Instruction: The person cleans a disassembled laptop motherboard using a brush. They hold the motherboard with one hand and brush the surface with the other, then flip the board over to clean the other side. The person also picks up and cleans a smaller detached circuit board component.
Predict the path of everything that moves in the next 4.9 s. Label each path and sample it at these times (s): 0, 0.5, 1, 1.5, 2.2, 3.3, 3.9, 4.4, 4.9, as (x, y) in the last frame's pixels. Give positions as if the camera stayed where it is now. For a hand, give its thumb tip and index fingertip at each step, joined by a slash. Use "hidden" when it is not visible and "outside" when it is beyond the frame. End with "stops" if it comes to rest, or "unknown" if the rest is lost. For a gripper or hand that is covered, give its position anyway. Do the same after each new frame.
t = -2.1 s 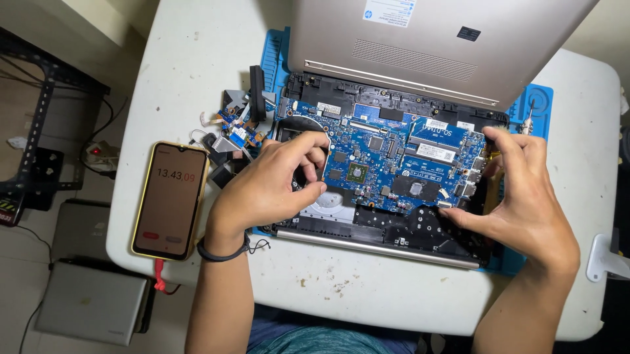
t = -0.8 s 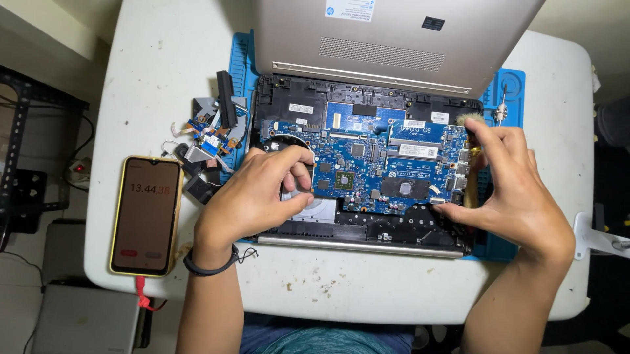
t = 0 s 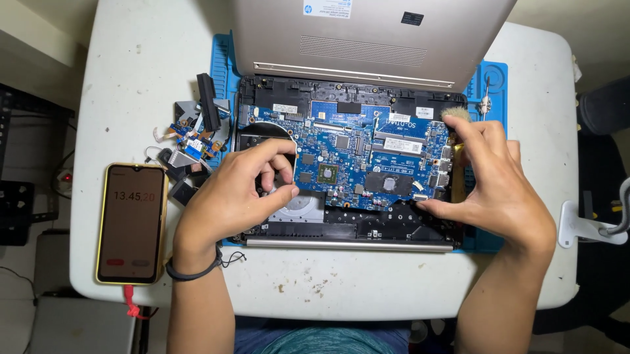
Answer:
blue laptop motherboard: (358, 159) (360, 177) (359, 179) (360, 180) (361, 181) (361, 180) (362, 183) stops
wooden-handled paintbrush: (460, 152) (460, 152) (463, 152) (467, 143) (424, 116) (426, 122) stops
left hand: (293, 190)/(299, 156) (300, 202)/(300, 186) (299, 207)/(301, 189) (300, 212)/(301, 189) (301, 209)/(302, 190) (307, 209)/(321, 147) (304, 184)/(316, 141) (297, 178)/(314, 148) (300, 180)/(316, 158)
right hand: (423, 208)/(442, 121) (426, 219)/(437, 138) (444, 184)/(453, 131) (473, 164)/(480, 132) (440, 128)/(432, 122) (460, 214)/(458, 207) (445, 200)/(476, 218) (458, 181)/(454, 196) (455, 186)/(459, 203)

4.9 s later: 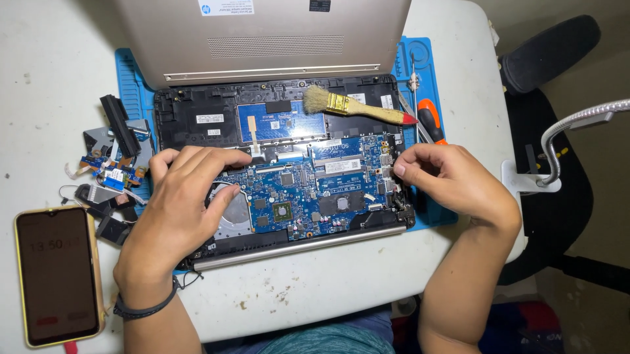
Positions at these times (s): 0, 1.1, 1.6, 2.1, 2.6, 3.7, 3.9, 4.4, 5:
blue laptop motherboard: (304, 186) (310, 188) (311, 188) (315, 186) (310, 186) (321, 183) stops
left hand: (237, 191)/(248, 165) (239, 191)/(241, 167) (240, 192)/(243, 168) (241, 190)/(243, 168) (236, 187)/(250, 166) (250, 183)/(263, 166) (249, 183)/(260, 166) (253, 184)/(265, 164) (247, 180)/(263, 164)
right hand: (395, 167)/(403, 183) (406, 177)/(405, 190) (405, 157)/(395, 158) (403, 159)/(400, 157) (400, 155)/(394, 145) (411, 154)/(406, 147) (413, 154)/(408, 146) (412, 153)/(408, 147) (411, 165)/(409, 153)

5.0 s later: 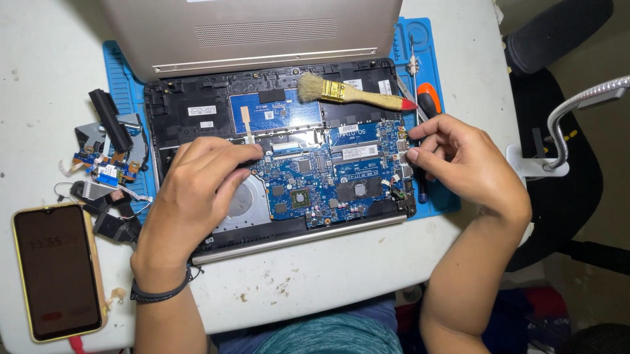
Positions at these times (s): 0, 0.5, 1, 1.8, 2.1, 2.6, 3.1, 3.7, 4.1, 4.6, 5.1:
blue laptop motherboard: (321, 174) (319, 174) (313, 175) (303, 180) (274, 193) stops
left hand: (242, 172)/(258, 155) (245, 175)/(261, 154) (244, 175)/(259, 154) (241, 176)/(252, 156) (248, 175)/(260, 156) (251, 171)/(264, 154) (251, 173)/(271, 155) (251, 176)/(274, 151) (251, 178)/(276, 150) (245, 176)/(264, 156) (250, 170)/(276, 155)
right hand: (411, 152)/(409, 140) (396, 181)/(388, 179) (413, 138)/(409, 124) (408, 133)/(403, 131) (362, 144)/(357, 142) (307, 153)/(305, 149) (320, 138)/(318, 138) (301, 152)/(300, 153) (303, 150)/(302, 153) (302, 143)/(312, 150) (302, 145)/(307, 152)

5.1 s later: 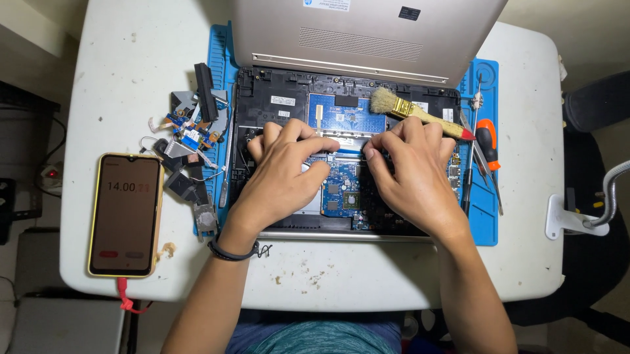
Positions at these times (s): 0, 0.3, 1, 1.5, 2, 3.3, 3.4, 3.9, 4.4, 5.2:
left hand: (318, 162)/(340, 154) (319, 161)/(342, 150) (314, 159)/(345, 144) (309, 161)/(344, 136) (309, 162)/(339, 152) (308, 169)/(337, 152) (308, 166)/(337, 150) (299, 165)/(330, 146) (299, 164)/(327, 151) (300, 157)/(324, 145)
right hand: (369, 149)/(369, 157) (367, 148)/(370, 159) (367, 147)/(371, 157) (368, 148)/(370, 157) (369, 148)/(371, 157) (365, 159)/(363, 155) (366, 159)/(362, 156) (374, 154)/(372, 155) (399, 147)/(393, 147) (380, 153)/(370, 151)

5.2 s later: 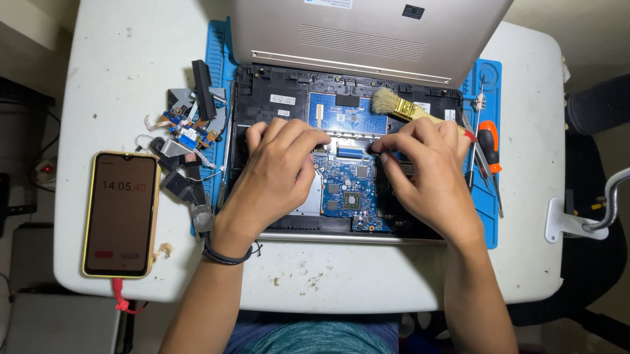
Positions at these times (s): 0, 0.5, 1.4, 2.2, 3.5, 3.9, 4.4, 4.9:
wooden-handled paintbrush: (421, 116) (421, 116) (421, 116) (421, 116) (421, 116) (445, 118) (412, 124) (375, 131)
small blue and orange circuit board: (187, 123) (187, 123) (187, 123) (223, 132) (361, 129) (365, 121) (359, 135) (352, 149)
left hand: (302, 158)/(327, 146) (320, 177)/(303, 154) (305, 156)/(291, 123) (323, 159)/(311, 129) (368, 136)/(360, 148) (374, 129)/(357, 149) (366, 136)/(355, 145) (361, 150)/(356, 164)
right hand: (384, 155)/(373, 153) (306, 145)/(306, 146) (212, 155)/(223, 131) (220, 144)/(239, 133) (378, 157)/(392, 148) (457, 123)/(459, 119) (434, 124)/(427, 122) (372, 141)/(371, 117)

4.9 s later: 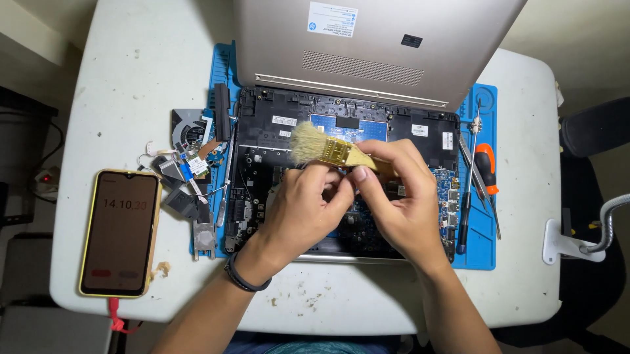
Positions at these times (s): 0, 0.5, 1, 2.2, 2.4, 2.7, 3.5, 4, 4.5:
wooden-handled paintbrush: (358, 158) (348, 165) (352, 158) (376, 150) (415, 129) (422, 148) (357, 176) (351, 180) (354, 180)
small blue and orange circuit board: (337, 174) hidden hidden (341, 166) (325, 147) (321, 140) (332, 152) (333, 151) (338, 153)
left hand: (344, 175)/(340, 189) (341, 165)/(339, 183) (343, 171)/(337, 183) (340, 162)/(338, 154) (330, 151)/(332, 151) (319, 145)/(317, 156) (342, 157)/(323, 170) (342, 160)/(326, 171) (339, 161)/(339, 166)
right hand: (353, 169)/(353, 146) (340, 173)/(339, 155) (341, 162)/(349, 156) (398, 156)/(384, 148) (436, 148)/(436, 129) (439, 157)/(435, 142) (365, 168)/(355, 154) (358, 163)/(356, 158) (355, 160)/(362, 158)

